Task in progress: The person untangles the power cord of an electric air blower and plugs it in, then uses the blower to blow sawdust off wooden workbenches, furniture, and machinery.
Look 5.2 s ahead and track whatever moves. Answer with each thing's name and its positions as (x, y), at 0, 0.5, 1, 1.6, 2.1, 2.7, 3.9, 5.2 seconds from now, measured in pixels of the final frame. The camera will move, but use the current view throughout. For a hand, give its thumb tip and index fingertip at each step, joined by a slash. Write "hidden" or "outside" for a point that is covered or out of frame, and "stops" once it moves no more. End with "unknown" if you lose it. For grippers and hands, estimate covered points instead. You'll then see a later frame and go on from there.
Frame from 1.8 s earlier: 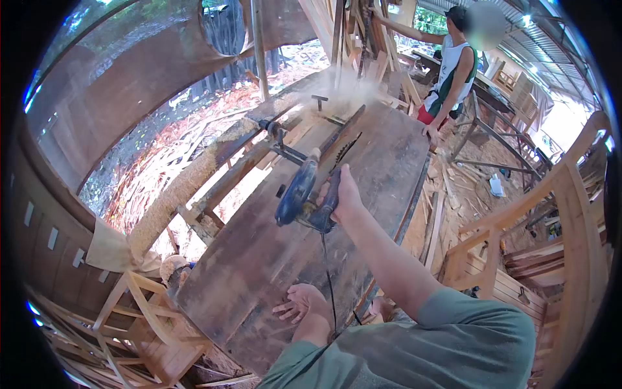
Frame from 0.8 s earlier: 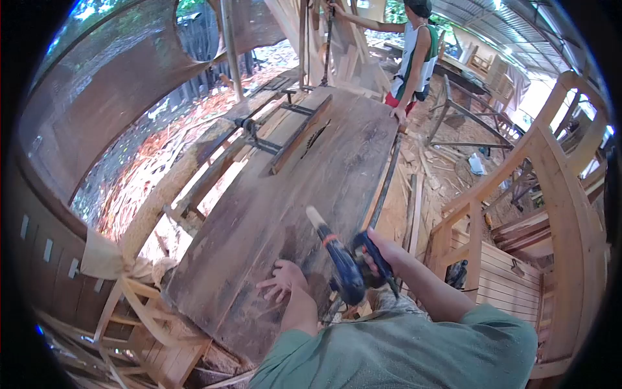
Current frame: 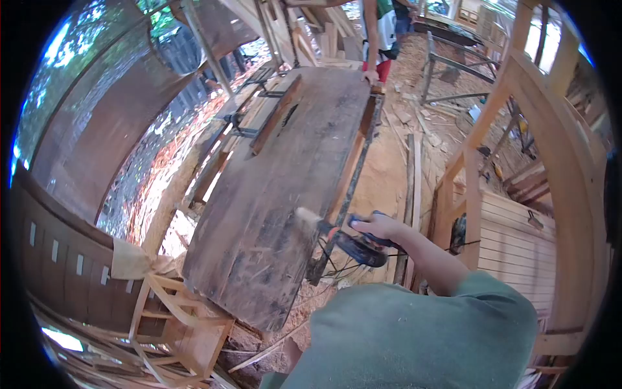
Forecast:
blue corded electric air blower: (354, 244) (407, 276) (360, 325) (220, 338) (192, 314) (159, 280) (159, 213) (183, 158)
left hand: (289, 322)/(287, 327) (302, 326)/(299, 332) (281, 323)/(279, 326) (245, 345)/(248, 348) (223, 352)/(226, 352) (196, 297)/(197, 300) (192, 278)/(198, 281) (188, 284)/(188, 285)
right hand: (355, 221)/(362, 235) (421, 252)/(418, 266) (366, 311)/(370, 314) (207, 319)/(220, 324) (185, 298)/(197, 306) (157, 261)/(164, 272) (162, 192)/(163, 204) (184, 134)/(185, 145)

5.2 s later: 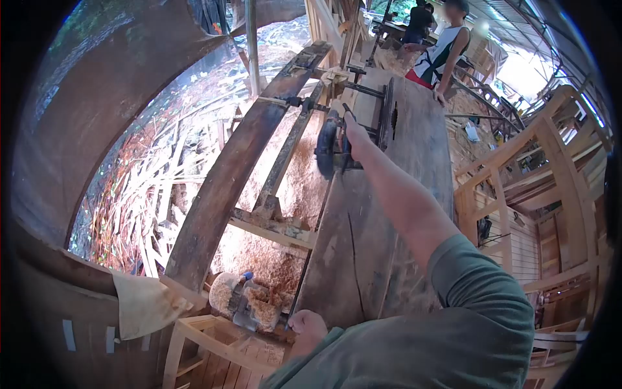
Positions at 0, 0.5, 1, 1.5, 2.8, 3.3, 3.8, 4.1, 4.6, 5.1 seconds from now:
blue corded electric air blower: (330, 146) (360, 152) (365, 264) (369, 299) (312, 364) (309, 360) (284, 351) (276, 341) (305, 362) (291, 361)
left hand: (305, 329)/(301, 330) (307, 333)/(304, 332) (311, 331)/(305, 330) (303, 306)/(307, 302) (276, 340)/(283, 336) (276, 330)/(287, 325) (250, 327)/(260, 328) (252, 332)/(262, 331) (265, 360)/(270, 358) (270, 360)/(274, 358)
right hand: (347, 111)/(342, 128) (381, 122)/(375, 137) (377, 221)/(378, 241) (371, 260)/(378, 277) (307, 342)/(310, 353) (304, 334)/(308, 348) (274, 336)/(283, 344) (261, 316)/(268, 329) (291, 336)/(299, 346) (281, 338)/(292, 348)

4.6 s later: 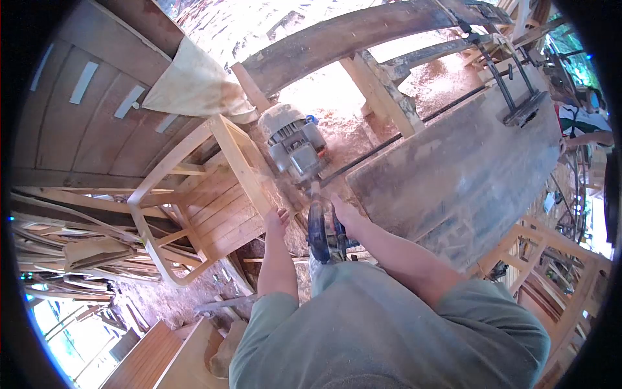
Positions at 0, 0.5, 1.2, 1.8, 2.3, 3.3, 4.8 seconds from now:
blue corded electric air blower: (322, 230) (314, 219) (356, 274) (361, 276) (346, 263) (333, 206) (304, 238)
left hand: (274, 204)/(278, 206) (277, 208)/(282, 208) (272, 215)/(268, 217) (274, 198)/(258, 200) (282, 205)/(258, 200) (284, 208)/(258, 205) (273, 199)/(261, 205)
right hand: (333, 194)/(331, 210) (327, 187)/(326, 206) (347, 257)/(355, 268) (366, 269)/(373, 269) (348, 254)/(353, 259) (341, 186)/(344, 197) (308, 214)/(311, 227)

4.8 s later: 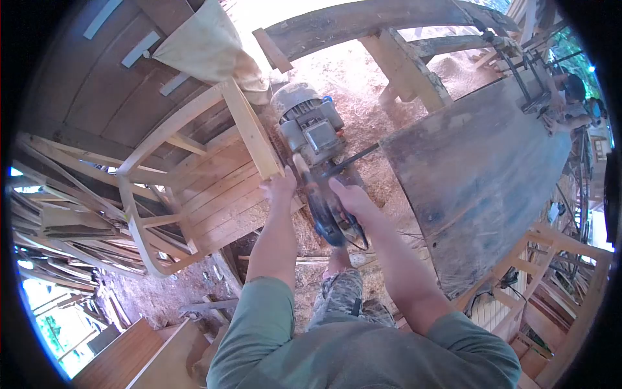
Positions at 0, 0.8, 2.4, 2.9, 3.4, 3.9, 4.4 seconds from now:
blue corded electric air blower: (326, 212) (334, 222) (367, 268) (450, 337) (453, 377) outside outside
left hand: (286, 168)/(271, 178) (271, 172)/(270, 186) (268, 175)/(262, 187) (397, 174)/(389, 179) (462, 260)/(457, 249) (451, 296)/(451, 280) (443, 265)/(436, 252)
right hand: (334, 180)/(335, 199) (326, 217)/(330, 219) (386, 260)/(378, 269) (454, 352)/(455, 340) (459, 382)/(450, 382) outside/(433, 386) outside

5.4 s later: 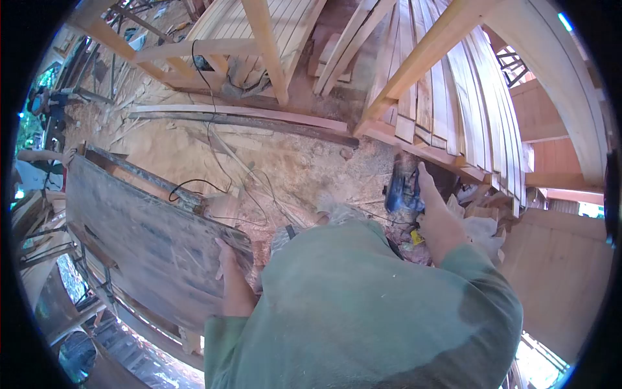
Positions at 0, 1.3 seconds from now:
blue corded electric air blower: (402, 189) (294, 141)
left hand: (219, 236)/(229, 251) (210, 246)/(222, 260)
right hand: (416, 163)/(408, 177) (312, 146)/(316, 141)

